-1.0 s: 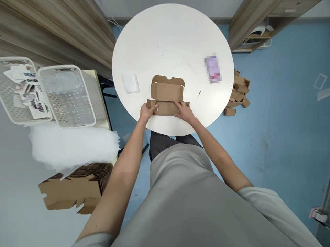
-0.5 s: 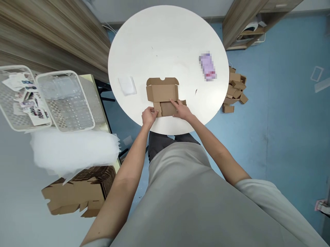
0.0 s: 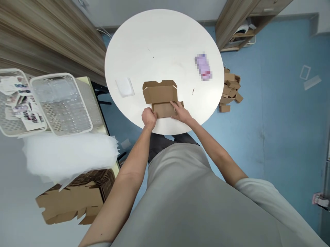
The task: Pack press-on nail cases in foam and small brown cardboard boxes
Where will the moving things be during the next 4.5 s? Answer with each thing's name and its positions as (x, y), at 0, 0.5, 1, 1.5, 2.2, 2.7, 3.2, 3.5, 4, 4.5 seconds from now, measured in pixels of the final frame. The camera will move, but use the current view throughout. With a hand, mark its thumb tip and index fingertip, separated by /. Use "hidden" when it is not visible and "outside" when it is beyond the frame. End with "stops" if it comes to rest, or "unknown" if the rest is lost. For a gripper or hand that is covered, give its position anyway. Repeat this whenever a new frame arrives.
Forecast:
small brown cardboard box: (162, 101) (162, 104) (159, 107) (161, 107) (165, 108) (165, 105) (164, 101) stops
white foam-wrapped nail case: (125, 87) (125, 87) (125, 87) (125, 87) (125, 87) (125, 87) (125, 85) (125, 85) (137, 114) (159, 123)
left hand: (153, 113)/(154, 112) (153, 115)/(154, 114) (154, 118)/(155, 116) (155, 118)/(155, 116) (157, 118)/(158, 118) (158, 114)/(158, 115) (132, 89)/(120, 85) (131, 89)/(120, 83) (134, 116)/(135, 110) (156, 124)/(155, 115)
right hand: (173, 115)/(171, 102) (180, 114)/(180, 114) (172, 115)/(174, 116) (171, 116)/(172, 116) (179, 114)/(178, 114) (178, 112)/(179, 114) (182, 115)/(184, 121) (181, 118)/(182, 124) (165, 114)/(168, 118) (159, 121)/(161, 118)

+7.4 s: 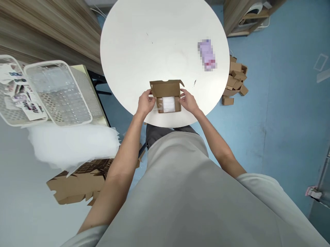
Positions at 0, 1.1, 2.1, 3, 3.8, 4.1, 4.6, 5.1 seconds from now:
small brown cardboard box: (167, 96) (171, 114) (172, 117) (173, 115) (173, 111) (172, 107) (172, 106) (172, 104)
left hand: (156, 97)/(155, 90) (162, 125)/(161, 116) (163, 124)/(164, 120) (165, 122)/(165, 120) (163, 121)/(162, 114) (164, 116)/(163, 112) (161, 106)/(159, 109) (165, 108)/(160, 102)
right hand: (178, 98)/(178, 90) (182, 122)/(182, 111) (184, 119)/(183, 118) (182, 119)/(182, 120) (183, 119)/(182, 116) (183, 115)/(182, 116) (180, 101)/(186, 107) (178, 104)/(182, 102)

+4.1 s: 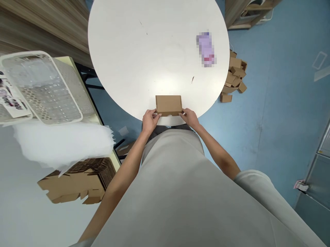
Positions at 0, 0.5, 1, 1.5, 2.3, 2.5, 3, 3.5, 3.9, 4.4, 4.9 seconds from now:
small brown cardboard box: (169, 106) (168, 104) (169, 102) (168, 101) (167, 106) (169, 105) (180, 125) (205, 132) (239, 114) (259, 110) (265, 97)
left hand: (160, 114)/(159, 110) (157, 104)/(155, 107) (161, 106)/(156, 100) (161, 104)/(156, 98) (159, 111)/(155, 108) (161, 114)/(155, 108) (172, 136)/(167, 130) (196, 138)/(191, 138) (234, 114)/(228, 117) (253, 112)/(248, 111) (256, 109)/(250, 105)
right hand: (180, 114)/(179, 114) (177, 99)/(183, 105) (175, 102)/(179, 99) (178, 100)/(180, 101) (177, 107)/(177, 105) (182, 111)/(181, 108) (194, 136)/(195, 119) (218, 143)/(218, 128) (250, 124)/(247, 114) (275, 114)/(268, 111) (274, 109)/(268, 108)

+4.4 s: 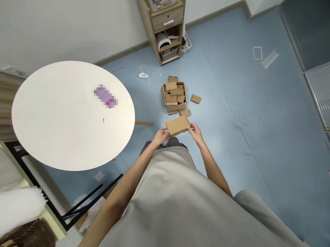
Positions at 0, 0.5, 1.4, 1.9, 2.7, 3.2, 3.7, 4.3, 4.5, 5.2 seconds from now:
small brown cardboard box: (177, 126) (184, 111) hidden hidden hidden hidden hidden hidden hidden hidden
left hand: (170, 130)/(167, 130) (172, 127)/(170, 123) (106, 161)/(107, 160) (51, 203)/(58, 201) (7, 209)/(18, 208) outside outside outside outside outside
right hand: (187, 126)/(188, 124) (196, 119)/(196, 118) (106, 156)/(113, 151) (43, 207)/(59, 196) (4, 186)/(23, 180) outside/(1, 186) outside outside outside outside

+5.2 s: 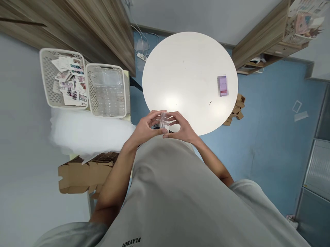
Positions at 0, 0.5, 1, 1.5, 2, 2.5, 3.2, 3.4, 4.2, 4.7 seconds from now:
clear hinged plastic case: (164, 122) (167, 118) (164, 125) (163, 123) (160, 125) (164, 120) (163, 114) (171, 112) (169, 114) (160, 113)
left hand: (168, 130)/(168, 112) (168, 123)/(170, 106) (162, 122)/(168, 118) (166, 130)/(164, 113) (153, 131)/(159, 115) (157, 118)/(161, 116) (162, 119)/(160, 111) (174, 123)/(174, 112) (169, 116)/(166, 110) (168, 113)/(167, 118)
right hand: (162, 138)/(163, 113) (167, 130)/(167, 109) (165, 137)/(161, 115) (163, 134)/(161, 114) (171, 124)/(164, 117) (162, 106)/(164, 101) (164, 108)/(167, 114) unknown

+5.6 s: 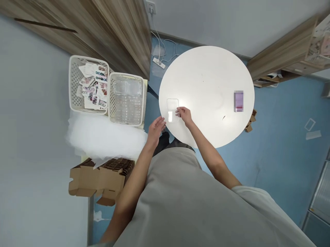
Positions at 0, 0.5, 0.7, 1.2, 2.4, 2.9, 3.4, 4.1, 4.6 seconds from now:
clear hinged plastic case: (173, 110) (177, 100) (177, 101) (177, 101) (177, 101) (177, 101) (182, 110) (184, 116) (172, 114)
card of dark press-on nails: hidden hidden hidden hidden (183, 124) (213, 128) (220, 131) (191, 126) (176, 124)
left hand: (165, 120)/(163, 117) (117, 117)/(118, 115) (103, 105)/(96, 102) (103, 100)/(89, 93) (177, 121)/(177, 123) (175, 107)/(171, 104) (180, 115)/(179, 114) (182, 127)/(180, 118) (172, 129)/(172, 117)
right hand: (176, 107)/(177, 109) (181, 99)/(182, 100) (180, 104)/(180, 104) (174, 120)/(176, 120) (187, 125)/(186, 127) (219, 131)/(212, 133) (224, 137)/(216, 133) (196, 131)/(196, 128) (182, 125)/(185, 127)

